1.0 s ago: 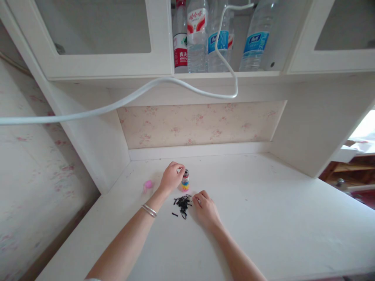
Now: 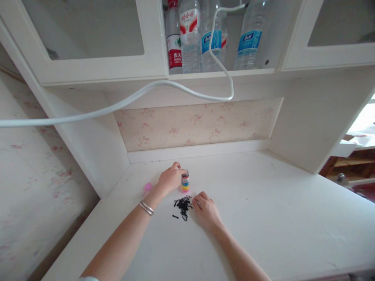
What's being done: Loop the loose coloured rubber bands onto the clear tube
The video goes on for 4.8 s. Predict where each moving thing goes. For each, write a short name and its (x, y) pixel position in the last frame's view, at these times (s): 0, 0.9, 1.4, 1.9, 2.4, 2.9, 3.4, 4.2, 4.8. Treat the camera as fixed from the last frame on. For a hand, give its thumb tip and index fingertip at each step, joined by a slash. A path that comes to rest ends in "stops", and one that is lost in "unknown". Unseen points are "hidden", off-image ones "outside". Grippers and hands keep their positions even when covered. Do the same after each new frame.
black rubber band: (192, 198) (196, 196) (186, 175) (183, 172) hidden hidden hidden hidden hidden
black rubber band: (175, 217) (175, 217) (175, 217) (173, 207) (172, 203) (172, 202) (171, 201) (184, 171) (184, 172)
left hand: (178, 176)/(186, 175) (169, 179)/(179, 174) (171, 218)/(174, 214) (170, 207)/(172, 210) (172, 201)/(171, 210) (171, 200)/(169, 212) (170, 199)/(169, 207) (182, 169)/(183, 170) (178, 170)/(180, 170)
right hand: (195, 199)/(193, 203) (201, 193)/(198, 197) (191, 173)/(189, 176) (188, 172)/(186, 174) (192, 202)/(190, 202) (192, 205)/(190, 208) (194, 198)/(192, 203) stops

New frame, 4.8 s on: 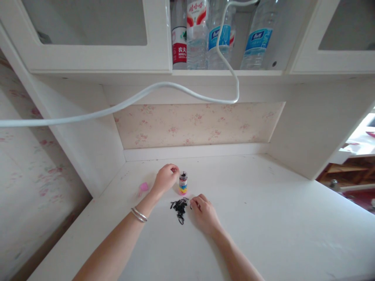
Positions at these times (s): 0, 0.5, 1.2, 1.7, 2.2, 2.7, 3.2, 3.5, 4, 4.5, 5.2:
black rubber band: (190, 207) (193, 184) (181, 176) hidden hidden hidden hidden hidden hidden hidden hidden
right hand: (193, 200)/(191, 205) (197, 182)/(194, 184) (183, 171)/(180, 175) (192, 199)/(189, 204) (188, 208)/(185, 206) (188, 208)/(186, 211) (189, 209)/(187, 206) (188, 210)/(185, 207) (189, 208)/(186, 211) stops

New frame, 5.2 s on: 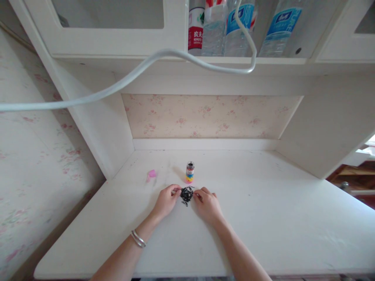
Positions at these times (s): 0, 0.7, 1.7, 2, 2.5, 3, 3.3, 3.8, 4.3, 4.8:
black rubber band: (180, 190) (185, 172) (193, 164) (192, 162) hidden hidden hidden hidden hidden hidden
black rubber band: hidden hidden hidden hidden (197, 191) (196, 191) (196, 191) (196, 190) (198, 175) (190, 162)
left hand: (180, 190)/(182, 189) (184, 172)/(184, 172) (190, 162)/(192, 162) (187, 161)/(188, 162) (177, 195)/(178, 192) (176, 193)/(178, 194) (178, 195)/(180, 193) (178, 195)/(181, 191) (175, 191)/(177, 194) (174, 190)/(174, 192)
right hand: (196, 194)/(193, 196) (196, 194)/(193, 197) (196, 194)/(193, 197) (197, 194)/(194, 197) (199, 191)/(196, 192) (199, 191)/(196, 192) (199, 191)/(196, 192) (199, 190)/(197, 191) (199, 174)/(198, 174) (191, 161)/(189, 162)

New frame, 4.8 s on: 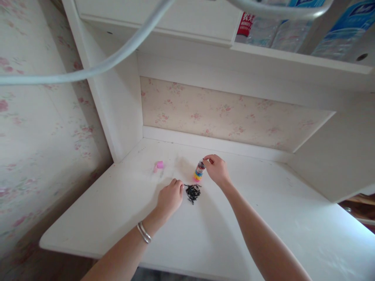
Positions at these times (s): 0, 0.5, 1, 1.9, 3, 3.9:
right hand: (206, 161)/(203, 160) (204, 159)/(202, 162) (212, 182)/(211, 191) (210, 191)/(208, 198) stops

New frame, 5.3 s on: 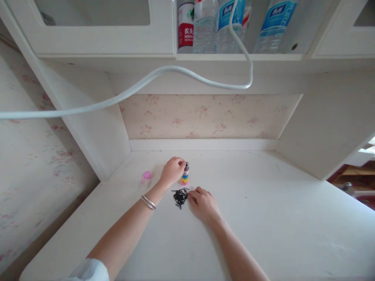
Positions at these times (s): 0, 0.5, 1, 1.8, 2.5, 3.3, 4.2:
left hand: (184, 162)/(186, 164) (181, 162)/(184, 165) (176, 167)/(186, 165) (172, 169)/(181, 164) (169, 192)/(172, 193) (169, 190)/(170, 193) (179, 194)/(179, 192)
right hand: (191, 195)/(188, 196) (191, 196)/(187, 189) (191, 195)/(190, 199) (193, 193)/(189, 193) (195, 194)/(193, 194) (196, 190)/(195, 193) (195, 187)/(193, 190)

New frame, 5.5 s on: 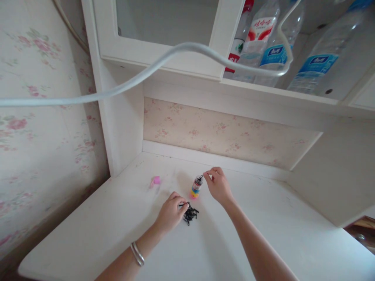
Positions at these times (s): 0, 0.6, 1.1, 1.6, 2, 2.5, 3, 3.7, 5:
black rubber band: (183, 205) (184, 203) (185, 201) (191, 197) (204, 177) (204, 179) hidden hidden hidden
black rubber band: hidden hidden hidden hidden hidden hidden (199, 212) (204, 212) (201, 178)
left hand: (187, 205)/(188, 207) (186, 204)/(186, 205) (186, 202)/(186, 205) (190, 195)/(191, 195) (203, 175)/(203, 176) (200, 175)/(200, 175) (181, 206)/(183, 205) (180, 201)/(180, 204) (180, 199)/(177, 207)
right hand: (206, 175)/(204, 176) (198, 180)/(200, 175) (198, 179)/(197, 173) (216, 195)/(213, 195) (214, 218)/(209, 219) (214, 219)/(209, 219) (204, 214)/(199, 215) (210, 211)/(205, 214) (204, 178)/(201, 179)

